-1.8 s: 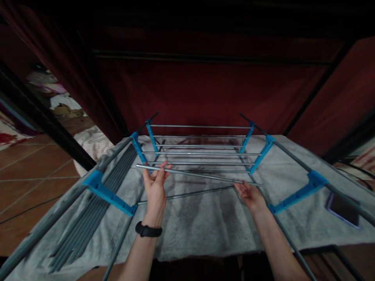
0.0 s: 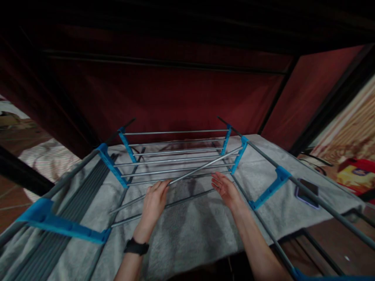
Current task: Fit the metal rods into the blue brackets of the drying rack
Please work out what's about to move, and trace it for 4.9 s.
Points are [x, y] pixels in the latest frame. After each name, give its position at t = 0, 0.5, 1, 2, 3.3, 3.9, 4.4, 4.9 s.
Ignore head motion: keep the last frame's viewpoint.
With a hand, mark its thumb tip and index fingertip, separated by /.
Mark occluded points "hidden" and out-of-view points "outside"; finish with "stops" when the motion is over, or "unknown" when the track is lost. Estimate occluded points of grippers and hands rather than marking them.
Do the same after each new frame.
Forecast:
grey metal rod: [180, 178] [180, 180] [180, 174] [187, 163] [184, 147] [188, 149] stops
left hand: [167, 187]/[171, 181] [167, 186]/[173, 180] [171, 180]/[173, 175] [176, 172]/[177, 166] [168, 152]/[177, 146] [172, 153]/[176, 150] [167, 154]/[176, 149] [168, 157]/[177, 152]
right hand: [218, 177]/[218, 174] [222, 169]/[223, 166] [222, 158]/[224, 159] [226, 148]/[227, 149] unknown

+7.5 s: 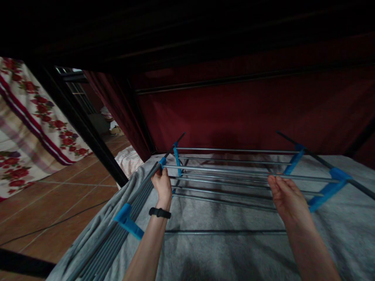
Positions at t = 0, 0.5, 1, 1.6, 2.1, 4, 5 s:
grey metal rod: [240, 173] [258, 174] [247, 172] [245, 173] [241, 174] [232, 169] [228, 168]
left hand: [165, 167]/[165, 164] [165, 168]/[164, 164] [166, 169]/[163, 163] [166, 169]/[163, 162] [165, 169]/[163, 162] [180, 183]/[176, 168] [195, 170]/[197, 164]
right hand: [276, 178]/[282, 181] [280, 178]/[287, 183] [281, 177]/[287, 182] [284, 178]/[290, 182] [280, 178]/[288, 183] [274, 175]/[276, 182] unknown

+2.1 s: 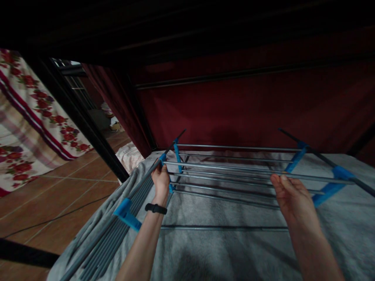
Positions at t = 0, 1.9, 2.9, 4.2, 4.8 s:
grey metal rod: [241, 171] [232, 166] [228, 166] stops
left hand: [165, 165]/[163, 158] [180, 179]/[176, 164] [194, 167]/[197, 161] [193, 167]/[197, 161] [191, 167]/[195, 161]
right hand: [281, 176]/[288, 181] [274, 172]/[276, 180] unknown

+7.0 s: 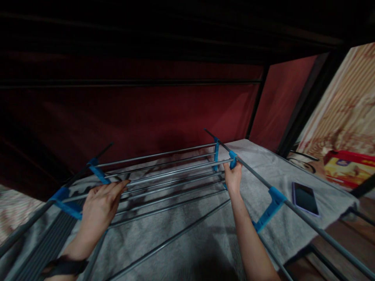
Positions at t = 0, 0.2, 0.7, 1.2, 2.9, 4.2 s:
grey metal rod: [166, 174] [166, 173] [167, 173] [167, 173] [157, 179] [157, 179]
left hand: [120, 192]/[128, 183] [118, 192]/[127, 183] [117, 192]/[127, 183] [123, 191]/[128, 181] [64, 199]/[57, 204] [108, 229]/[103, 229]

